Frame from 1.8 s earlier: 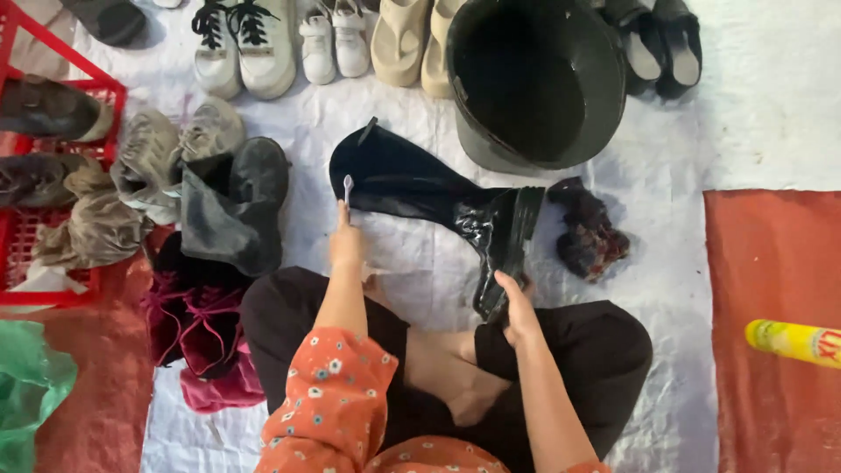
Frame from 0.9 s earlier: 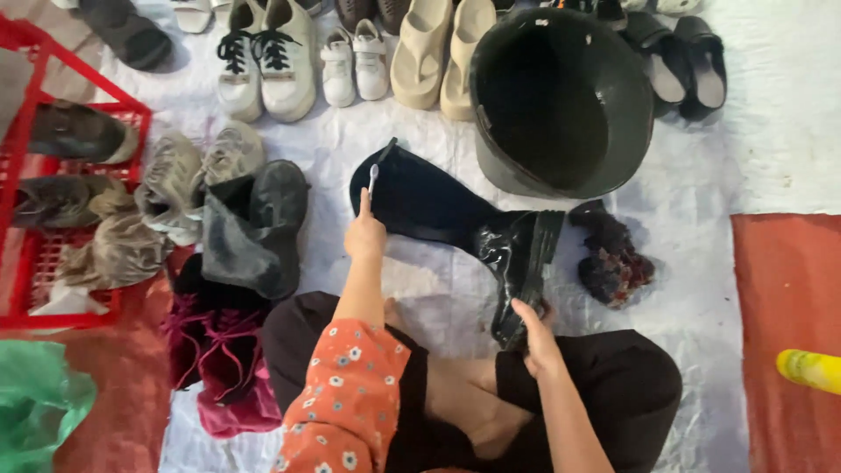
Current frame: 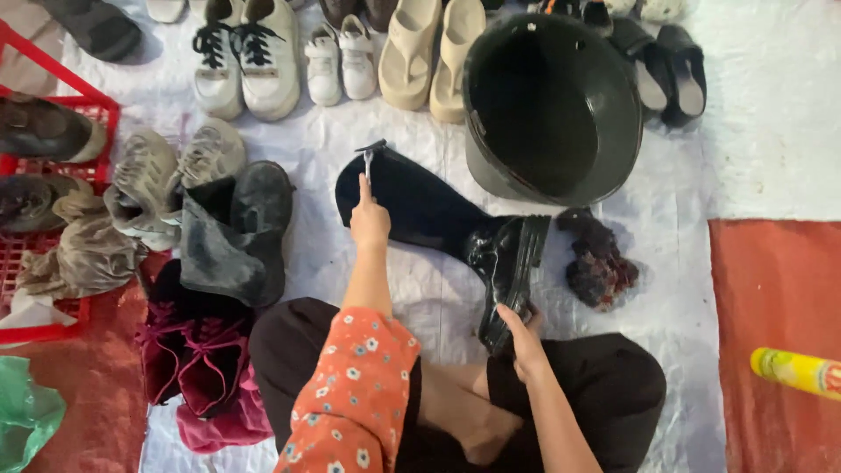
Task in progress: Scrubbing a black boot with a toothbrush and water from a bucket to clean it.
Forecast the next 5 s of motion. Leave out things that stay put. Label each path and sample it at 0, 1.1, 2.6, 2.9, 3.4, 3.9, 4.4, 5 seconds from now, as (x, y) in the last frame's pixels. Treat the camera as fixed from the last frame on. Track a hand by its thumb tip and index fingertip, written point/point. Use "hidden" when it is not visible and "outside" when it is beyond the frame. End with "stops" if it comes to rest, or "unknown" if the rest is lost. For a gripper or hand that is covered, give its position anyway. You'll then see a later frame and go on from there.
tall glossy black boot: (463, 231) (471, 229) (473, 228) (477, 223) (482, 229) (473, 231) stops
white and purple toothbrush: (368, 173) (343, 219) (340, 215) (467, 83) (559, 125) (546, 125) (446, 149) (389, 240)
left hand: (371, 202)/(362, 175) (348, 252)/(339, 250) (346, 245)/(332, 218) (431, 147)/(441, 97) (532, 130)/(532, 133) (502, 157)/(519, 124) (399, 172)/(428, 151) (359, 234)/(383, 235)
right hand: (489, 295)/(533, 299) (505, 293)/(532, 292) (505, 292)/(539, 292) (502, 290)/(538, 290) (500, 293)/(534, 293) (502, 290)/(532, 296) (500, 299)/(536, 297) (509, 305)/(541, 304)

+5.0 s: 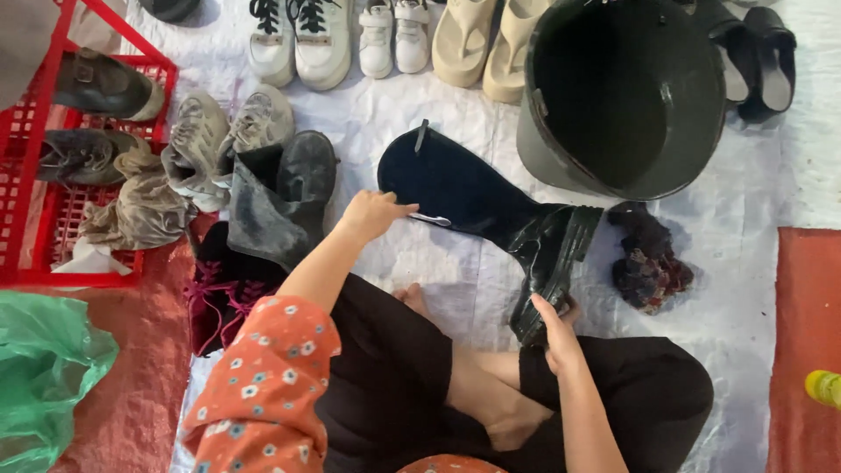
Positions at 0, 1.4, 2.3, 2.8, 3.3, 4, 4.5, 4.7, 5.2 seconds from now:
tall glossy black boot: (506, 219) (509, 222) (513, 217) (511, 215) (508, 210) (514, 209) (519, 211) (521, 197) (591, 190)
white and purple toothbrush: (420, 217) (367, 166) (364, 184) (394, 182) (480, 209) (475, 185) (560, 184) (568, 258) (566, 80)
left hand: (392, 208)/(416, 211) (350, 193)/(362, 168) (350, 201)/(354, 180) (364, 214)/(381, 188) (461, 226)/(470, 205) (449, 219)/(466, 187) (510, 196)/(550, 177) (516, 243)/(563, 242) (521, 142)/(538, 98)
right hand: (536, 292)/(570, 296) (536, 297)/(574, 298) (550, 299)/(572, 292) (536, 287)/(575, 288) (536, 286)/(575, 290) (557, 283)/(562, 286) (559, 301)/(556, 284) (565, 306)/(560, 287) (676, 271)/(697, 211)

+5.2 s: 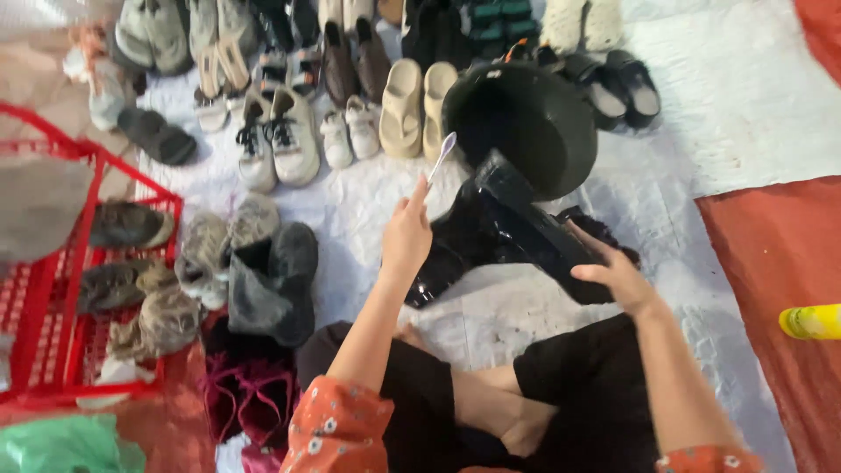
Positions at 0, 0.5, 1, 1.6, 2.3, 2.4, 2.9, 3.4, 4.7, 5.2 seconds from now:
tall glossy black boot: (484, 233) (517, 217) (509, 219) (493, 227) (484, 221) (489, 220) (500, 219) (493, 216) stops
white and purple toothbrush: (436, 163) (478, 134) (474, 149) (457, 159) (461, 159) (461, 162) (463, 154) (525, 194) (457, 160) (516, 186)
left hand: (420, 211)/(422, 179) (463, 132)/(457, 134) (445, 164)/(453, 150) (436, 194)/(442, 173) (442, 193)/(445, 170) (444, 196)/(446, 173) (452, 199)/(451, 164) (492, 234)/(505, 201) (435, 194)/(444, 172) (481, 216)/(500, 192)
right hand: (562, 276)/(565, 228) (598, 247)/(620, 217) (594, 243)/(597, 236) (598, 258)/(595, 252) (531, 274)/(590, 236) (562, 262)/(599, 241) (588, 242)/(604, 248) (596, 244)/(603, 252) (583, 218)/(596, 233) (582, 214)/(601, 230)

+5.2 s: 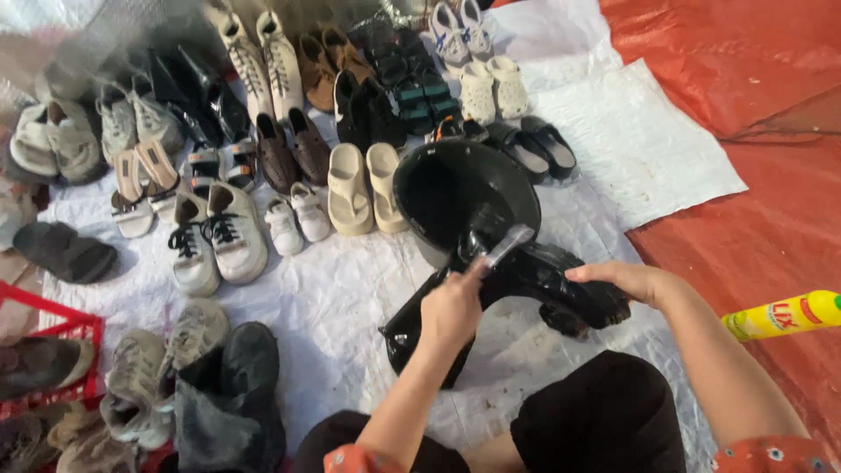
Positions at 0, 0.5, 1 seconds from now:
white and purple toothbrush: (498, 252) (485, 243) (557, 274)
left hand: (471, 286)/(484, 260) (467, 281)/(468, 257) (525, 313)/(534, 281)
right hand: (569, 269)/(579, 278) (613, 261)/(597, 243) (609, 275)/(596, 285)

